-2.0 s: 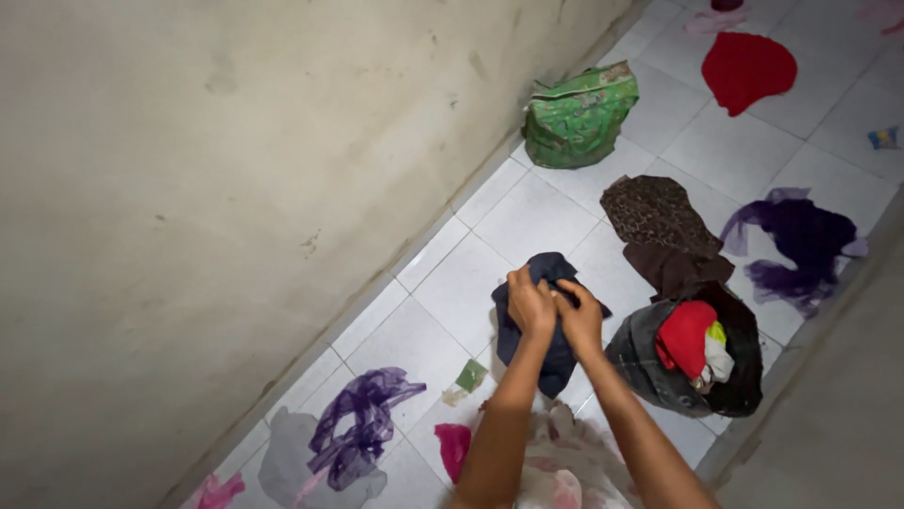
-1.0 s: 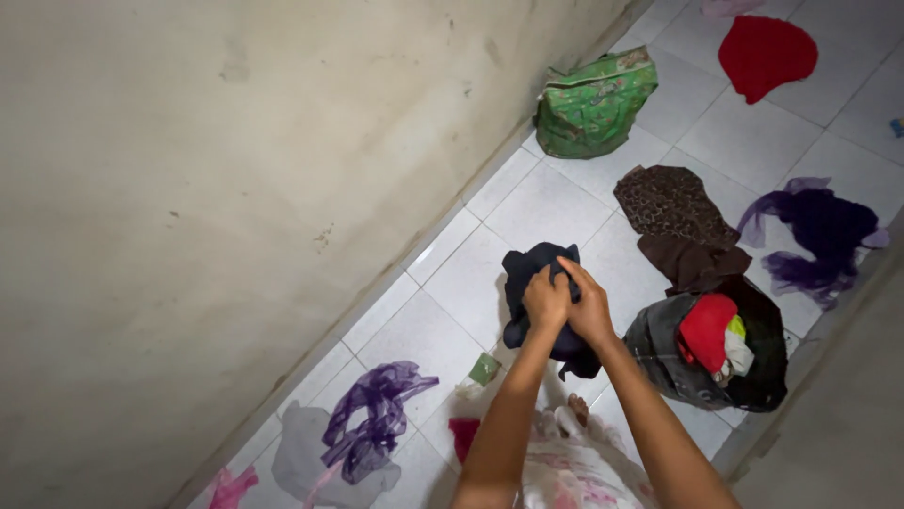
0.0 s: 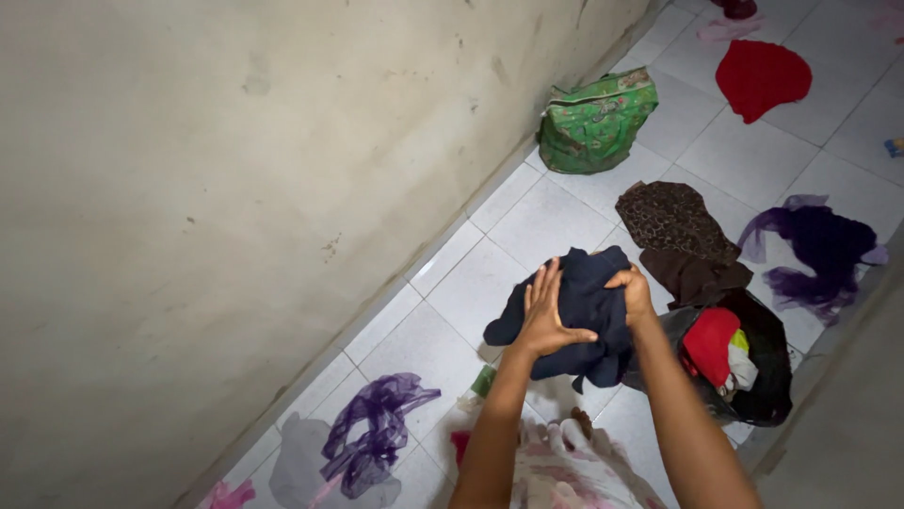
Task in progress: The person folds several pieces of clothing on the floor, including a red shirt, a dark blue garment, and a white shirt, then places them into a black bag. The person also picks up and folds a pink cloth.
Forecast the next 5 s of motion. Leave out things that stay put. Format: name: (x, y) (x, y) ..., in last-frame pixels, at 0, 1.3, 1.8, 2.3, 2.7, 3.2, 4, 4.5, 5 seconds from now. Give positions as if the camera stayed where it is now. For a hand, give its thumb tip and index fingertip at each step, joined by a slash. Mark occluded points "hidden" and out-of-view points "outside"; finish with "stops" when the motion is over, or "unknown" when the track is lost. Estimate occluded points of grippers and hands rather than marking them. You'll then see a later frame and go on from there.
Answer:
dark blue garment: (579, 311) (573, 292) (578, 286) (600, 269) (606, 269) (592, 283) (583, 269) (593, 268) (583, 273)
left hand: (597, 343)/(560, 266) (575, 305)/(554, 283) (581, 289)/(563, 275) (573, 290)/(548, 278) (536, 281)/(560, 283) (545, 285)/(568, 281) (543, 264)/(561, 254) (571, 285)/(561, 262) (566, 293)/(555, 265)
right hand: (610, 280)/(597, 260) (572, 327)/(571, 301) (567, 315)/(571, 284) (581, 287)/(582, 283) (581, 293)/(584, 282) (594, 303)/(583, 294) (589, 274)/(586, 272) (585, 279)/(593, 271) (581, 284)/(593, 273)

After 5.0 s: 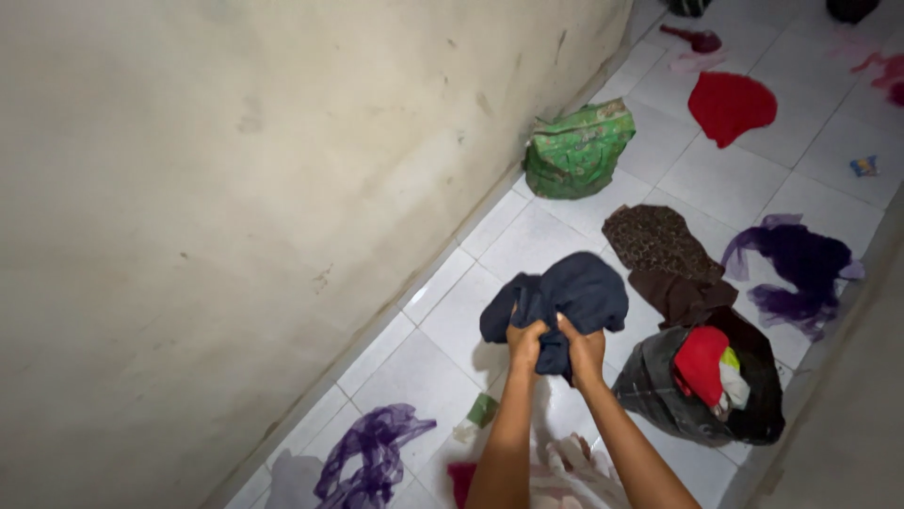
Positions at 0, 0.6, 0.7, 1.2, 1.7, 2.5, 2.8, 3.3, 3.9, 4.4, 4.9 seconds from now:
dark blue garment: (561, 304) (557, 291) (555, 298) (555, 309) (554, 320) (558, 322) (561, 326) (557, 319) (551, 293) stops
left hand: (545, 325)/(534, 296) (542, 307)/(526, 276) (540, 306)/(523, 274) (546, 309)/(539, 280) (543, 325)/(541, 297) (528, 325)/(536, 317) (527, 324)/(533, 324) (523, 313)/(528, 316) (512, 282)/(537, 285) (521, 280)/(527, 273) (521, 275)/(538, 279)
right hand: (559, 316)/(570, 304) (581, 292)/(637, 298) (579, 292)/(634, 282) (573, 290)/(572, 268) (566, 295)/(580, 269) (597, 302)/(584, 283) (600, 308)/(580, 287) (591, 303)/(572, 286) (565, 289)/(563, 268) (569, 287)/(557, 275) (571, 283)/(568, 263)

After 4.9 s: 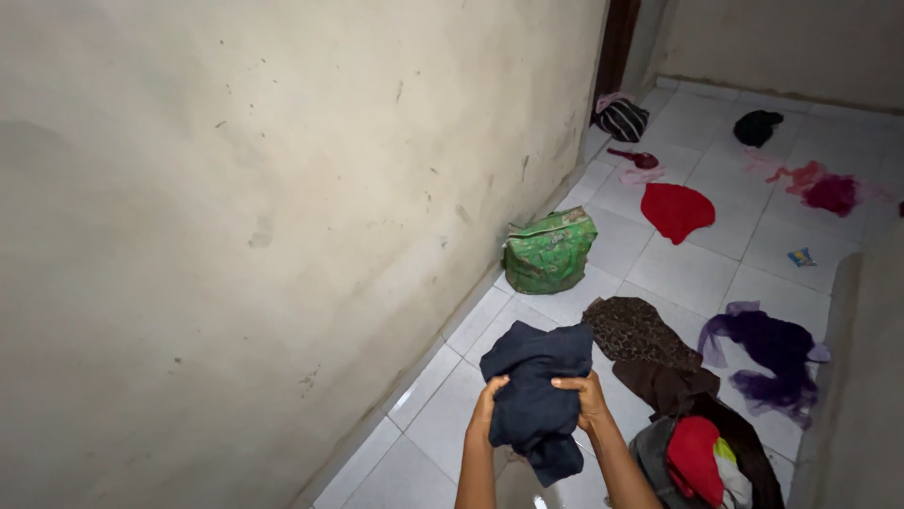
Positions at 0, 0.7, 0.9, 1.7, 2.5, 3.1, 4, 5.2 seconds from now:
dark blue garment: (537, 390) (540, 391) (543, 392) (563, 427) (619, 468) outside outside (672, 490)
left hand: (506, 377)/(522, 381) (508, 377)/(504, 366) (511, 379)/(512, 369) (530, 396)/(538, 403) (592, 428)/(600, 436) (658, 465)/(664, 469) (642, 471)/(650, 471) (659, 487)/(682, 469)
right hand: (554, 383)/(549, 362) (593, 382)/(571, 374) (579, 375)/(568, 363) (606, 414)/(592, 413) (679, 469)/(665, 465) outside outside (666, 486)/(687, 474)

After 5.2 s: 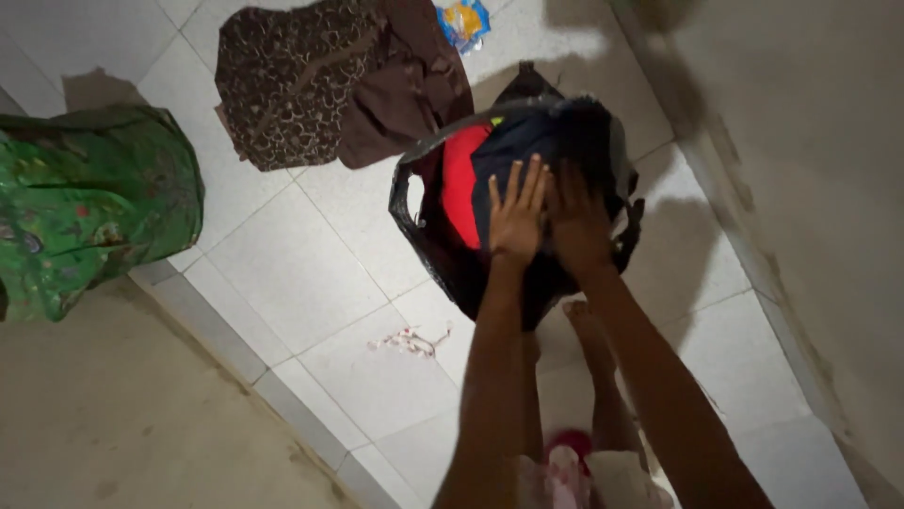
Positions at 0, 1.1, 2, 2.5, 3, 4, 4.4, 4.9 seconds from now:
dark blue garment: (551, 163) (562, 198) (562, 198) (562, 198) (562, 198) (562, 198) hidden hidden
left hand: (547, 215)/(542, 168) (521, 300)/(500, 257) (446, 408)/(400, 388) (418, 468)/(370, 461) (384, 507)/outside outside outside outside
right hand: (551, 210)/(551, 169) (523, 303)/(516, 252) (449, 432)/(411, 404) (423, 495)/(373, 479) outside outside outside outside

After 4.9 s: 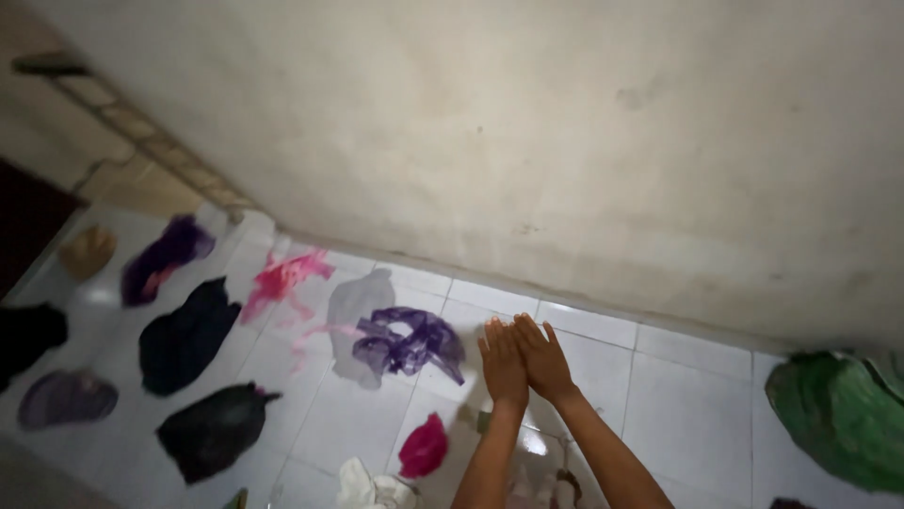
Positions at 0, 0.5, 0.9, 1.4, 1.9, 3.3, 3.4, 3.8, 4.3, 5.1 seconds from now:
left hand: (513, 351)/(503, 321) (482, 383)/(463, 349) (462, 379)/(440, 356) (429, 370)/(407, 350) (407, 366)/(389, 346) (362, 342)/(344, 318) (359, 337)/(342, 314) (350, 321)/(338, 296) (344, 326)/(340, 296) (342, 328)/(339, 301)
right hand: (516, 353)/(510, 323) (485, 374)/(468, 348) (468, 380)/(447, 357) (431, 372)/(412, 347) (406, 370)/(387, 343) (363, 339)/(348, 315) (358, 335)/(345, 312) (344, 321)/(336, 296) (339, 324)/(338, 298) (337, 329)/(339, 302)

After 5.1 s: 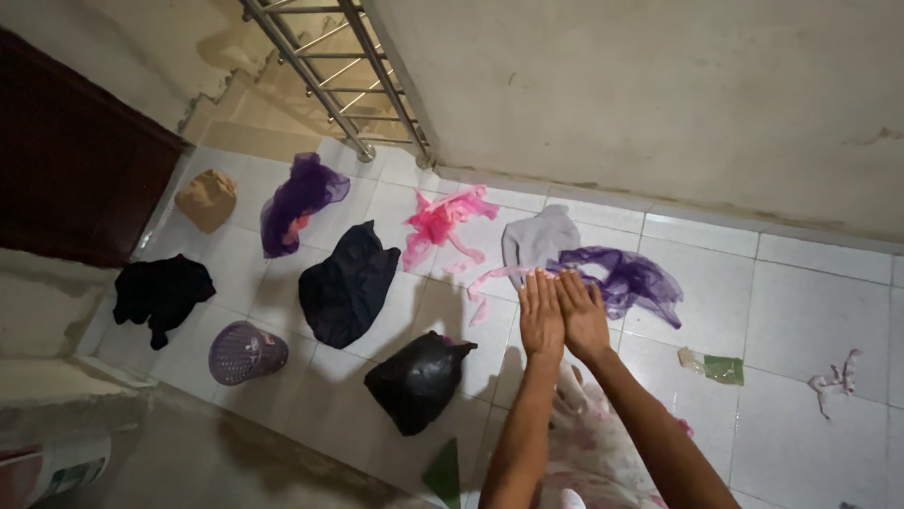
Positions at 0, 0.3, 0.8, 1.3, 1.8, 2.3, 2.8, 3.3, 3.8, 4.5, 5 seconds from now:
left hand: (552, 305)/(548, 273) (553, 303)/(547, 273) (554, 304)/(551, 272) (552, 312)/(553, 278) (531, 323)/(540, 290) (500, 345)/(510, 312) (506, 332)/(515, 305) (512, 303)/(523, 281) (513, 289)/(523, 271) (517, 283)/(522, 263) (515, 283)/(516, 277)
right hand: (560, 307)/(559, 275) (560, 306)/(558, 274) (560, 310)/(561, 279) (560, 314)/(564, 283) (537, 323)/(548, 293) (506, 353)/(518, 322) (508, 340)/(521, 307) (518, 303)/(527, 285) (517, 291)/(528, 276) stops

